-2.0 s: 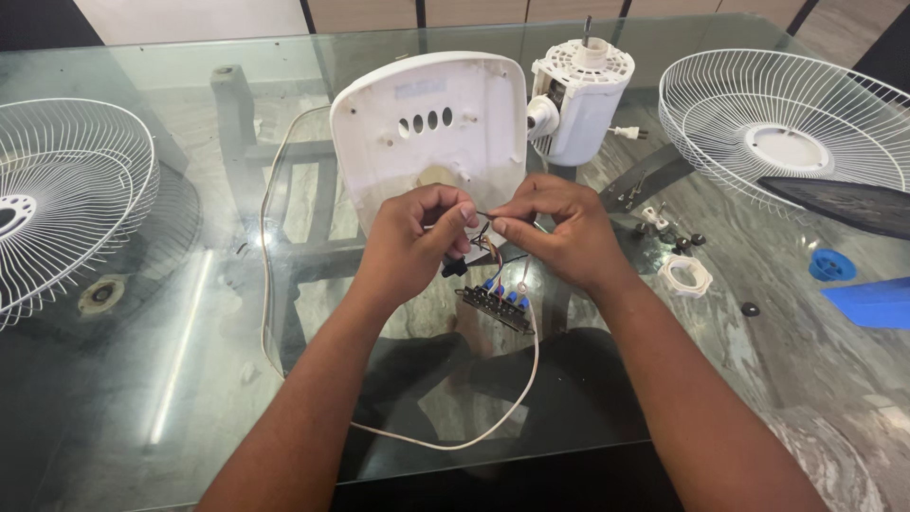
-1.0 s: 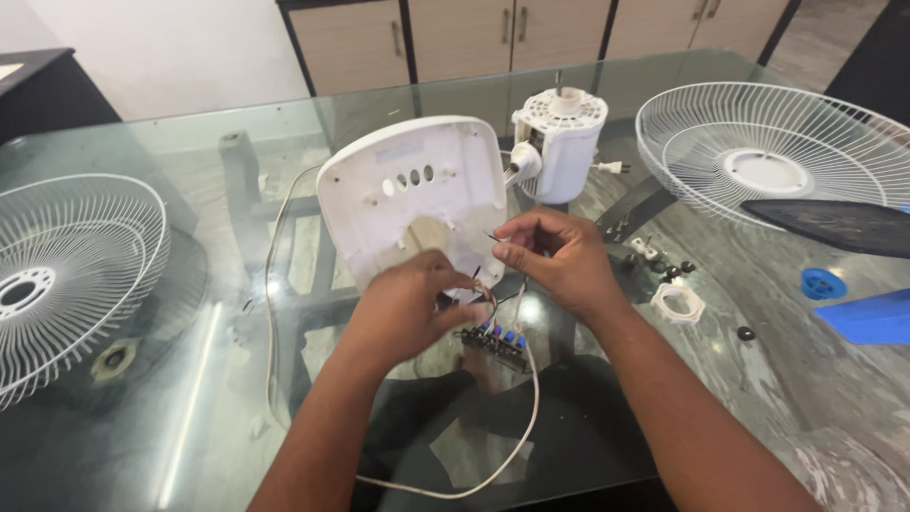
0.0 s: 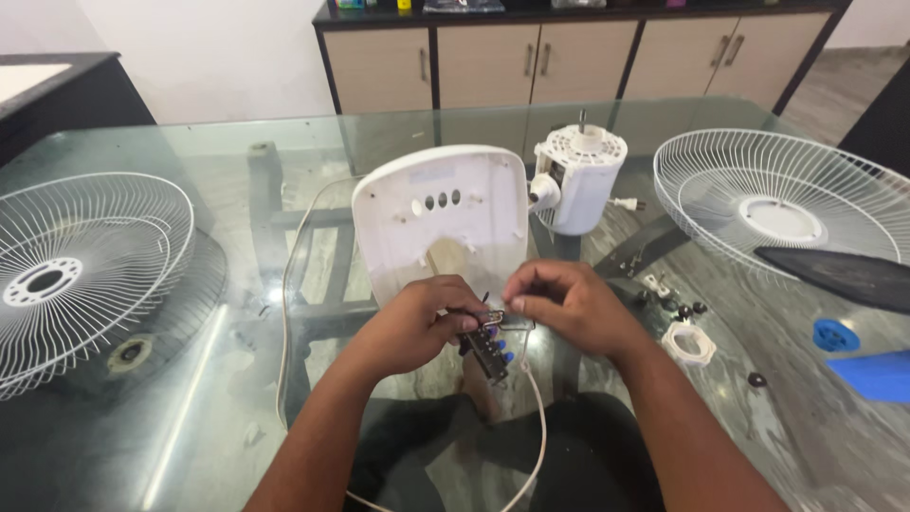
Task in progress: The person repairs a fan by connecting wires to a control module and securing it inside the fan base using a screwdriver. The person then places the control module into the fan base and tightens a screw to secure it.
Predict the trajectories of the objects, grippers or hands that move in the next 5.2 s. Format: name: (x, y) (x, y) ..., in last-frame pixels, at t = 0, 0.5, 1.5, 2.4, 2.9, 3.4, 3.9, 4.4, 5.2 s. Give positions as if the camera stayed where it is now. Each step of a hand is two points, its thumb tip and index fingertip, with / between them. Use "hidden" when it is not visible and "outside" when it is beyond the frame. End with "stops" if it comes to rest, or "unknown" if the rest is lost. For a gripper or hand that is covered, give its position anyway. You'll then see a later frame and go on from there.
black switch module with blue buttons: (486, 353) (481, 318) (475, 353) (478, 356) (473, 370) (477, 375) (475, 373) (476, 375) (479, 381)
thin black wire: (506, 310) (496, 302) (513, 276) (494, 295) (484, 291) (495, 298) (491, 294) stops
left hand: (473, 323)/(482, 316) (460, 291)/(468, 284) (474, 323)/(483, 314) (483, 291)/(490, 293) (475, 299)/(484, 309) (484, 307)/(483, 300) stops
right hand: (516, 306)/(509, 300) (509, 307)/(504, 299) (524, 287)/(514, 261) (488, 313)/(504, 296) (495, 301)/(489, 284) (503, 292)/(507, 293) (512, 280)/(503, 282) (496, 293)/(501, 290) (498, 300)/(496, 287)

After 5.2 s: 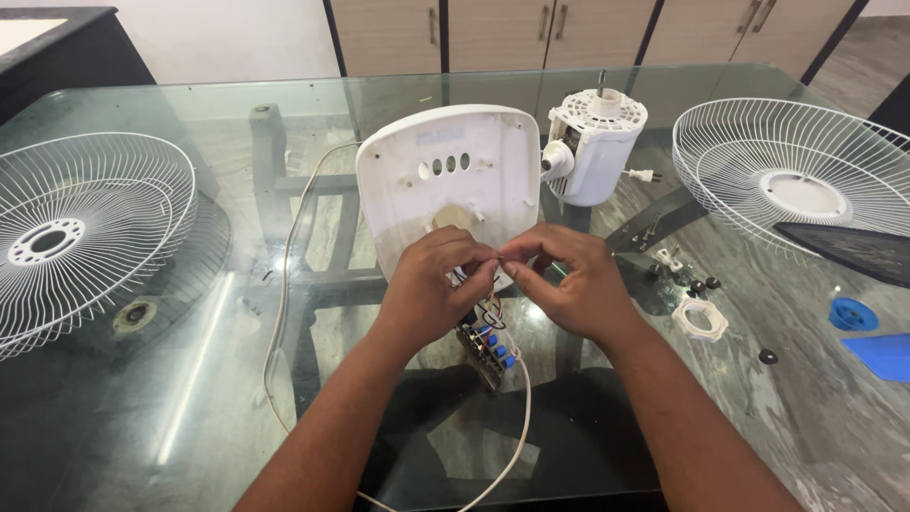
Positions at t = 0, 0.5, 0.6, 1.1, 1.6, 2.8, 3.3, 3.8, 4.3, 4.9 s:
black switch module with blue buttons: (486, 351) (486, 350) (486, 352) (487, 353) (485, 356) (488, 357) (488, 357) (497, 352) (500, 321) (473, 272)
thin black wire: (499, 259) (506, 262) (501, 264) (501, 262) (500, 263) (492, 246) (514, 243) (500, 262) (502, 250) (501, 259)
left hand: (493, 269)/(492, 263) (495, 272)/(497, 263) (494, 271)/(494, 261) (493, 272)/(493, 265) (491, 270)/(491, 264) (484, 255)/(486, 240) (478, 309)/(481, 301) (474, 354)/(489, 328) (477, 316)/(480, 298) (447, 251)/(466, 240)
right hand: (509, 268)/(507, 255) (517, 238)/(525, 279) (528, 234)/(524, 273) (510, 265)/(512, 255) (532, 243)/(523, 258) (488, 271)/(486, 269) (525, 254)/(520, 250) (515, 249)/(511, 271) (514, 253)/(507, 263) (514, 262)/(509, 268)

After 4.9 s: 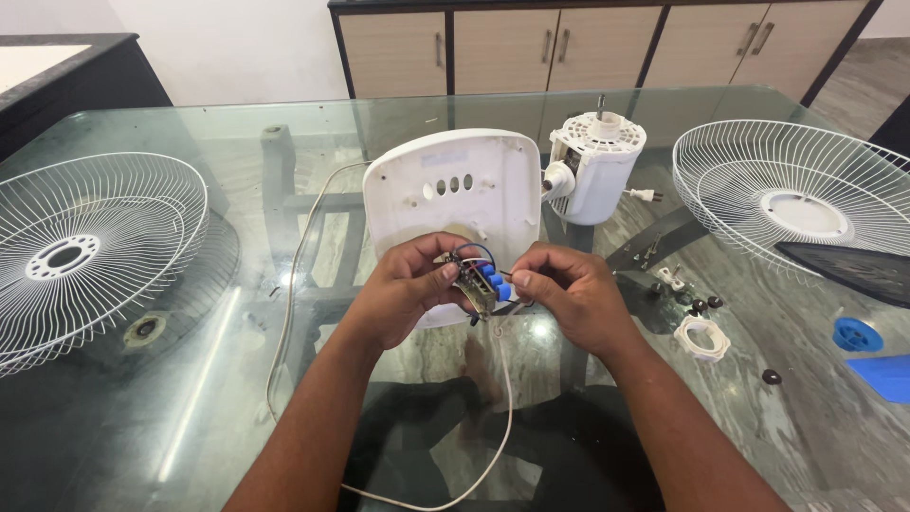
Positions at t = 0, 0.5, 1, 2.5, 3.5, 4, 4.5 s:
black switch module with blue buttons: (479, 286) (474, 293) (472, 304) stops
thin black wire: (506, 273) (486, 296) (482, 309) (476, 316) (477, 312) (476, 314) (478, 303)
left hand: (455, 265)/(473, 255) (458, 265)/(472, 258) (458, 277)/(462, 275) (460, 281)/(464, 278) (462, 283)/(466, 280) (464, 282)/(468, 279) (465, 278)/(477, 267)
right hand: (519, 277)/(514, 282) (495, 306)/(495, 294) (486, 317)/(492, 307) (483, 322)/(493, 317) (484, 319)/(494, 314) (481, 320)/(489, 313) (482, 313)/(490, 305)

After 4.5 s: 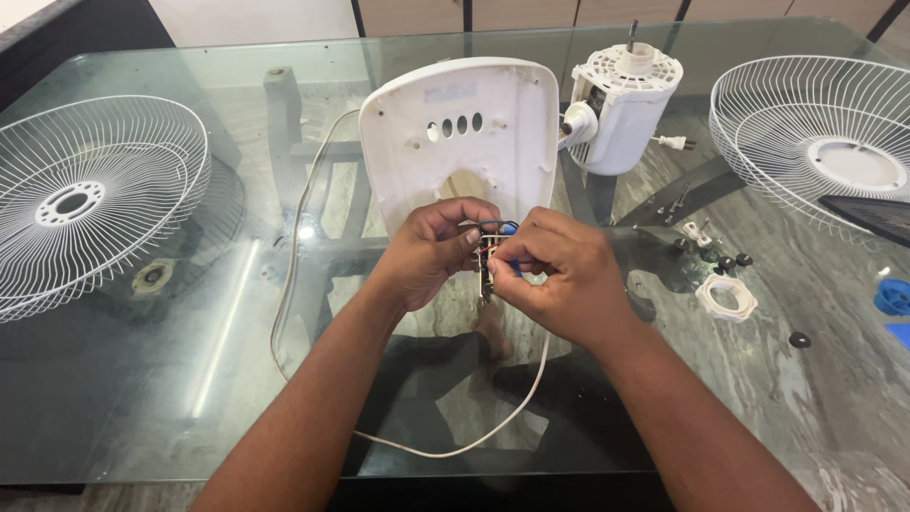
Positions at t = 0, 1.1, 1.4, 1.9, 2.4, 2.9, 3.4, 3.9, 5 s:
right hand: (495, 269)/(504, 260) (503, 288)/(471, 275) (498, 282)/(484, 264) (504, 273)/(499, 257) (507, 271)/(501, 255) (505, 266)/(501, 255) (501, 269)/(499, 253) (500, 269)/(502, 258) (503, 258)/(503, 256)

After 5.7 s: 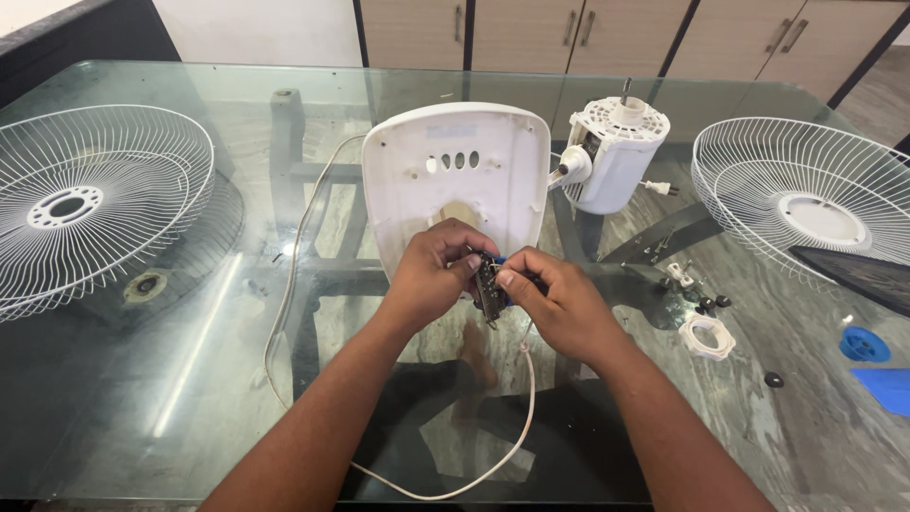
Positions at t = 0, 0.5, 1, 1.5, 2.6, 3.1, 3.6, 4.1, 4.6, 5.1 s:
black switch module with blue buttons: (489, 286) (488, 284) (488, 288) (489, 304) (489, 287) (488, 293) (506, 228) (512, 249) (527, 234) (517, 241)
left hand: (478, 261)/(492, 254) (476, 257)/(489, 247) (479, 260)/(492, 250) (483, 273)/(501, 267) (481, 257)/(495, 239) (501, 267)/(507, 234) (500, 264)/(486, 197) (491, 270)/(494, 227) (495, 256)/(498, 221) (480, 250)/(492, 221)
right hand: (504, 276)/(506, 285) (504, 292)/(503, 278) (504, 293)/(491, 280) (497, 295)/(488, 285) (533, 253)/(529, 239) (502, 288)/(505, 264) (527, 252)/(538, 229) (518, 269)/(529, 222) (535, 257)/(543, 207) (547, 258)/(533, 222)

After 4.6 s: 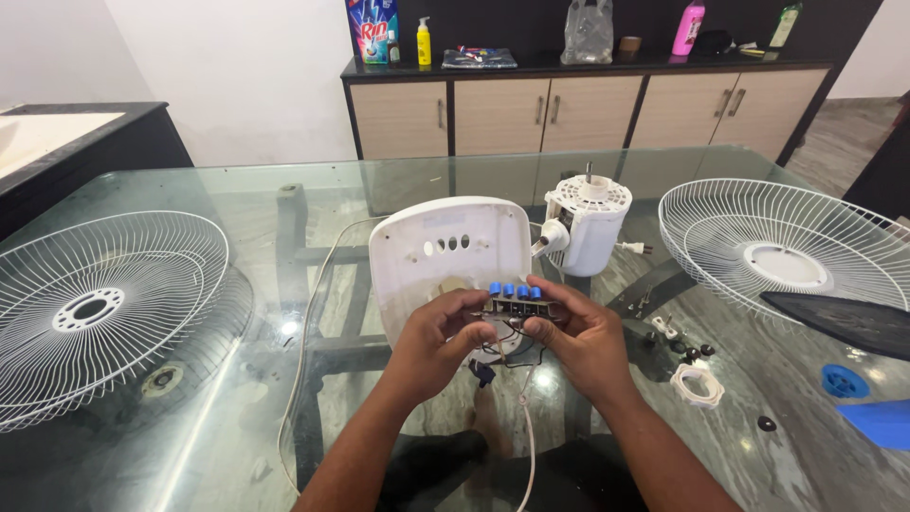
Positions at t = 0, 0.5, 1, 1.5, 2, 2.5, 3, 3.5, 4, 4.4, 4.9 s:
black switch module with blue buttons: (518, 304) (509, 312) (512, 316) (513, 342) (510, 326) (508, 331) (515, 329) (507, 325) (503, 315) (504, 312) (497, 311)
left hand: (490, 327)/(490, 294) (477, 322)/(485, 294) (479, 331)/(488, 297) (480, 361)/(503, 327) (481, 342)/(498, 302) (474, 335)/(486, 297) (481, 338)/(495, 301) (472, 326)/(481, 288) (472, 311)/(488, 290) (471, 310)/(489, 291) (462, 307)/(476, 277)
right hand: (527, 325)/(530, 279) (536, 326)/(521, 293) (540, 336)/(524, 296) (552, 366)/(517, 322) (545, 343)/(516, 302) (543, 347)/(520, 286) (550, 337)/(524, 282) (539, 342)/(521, 286) (540, 337)/(526, 286) (539, 332)/(533, 279) (528, 335)/(525, 280)

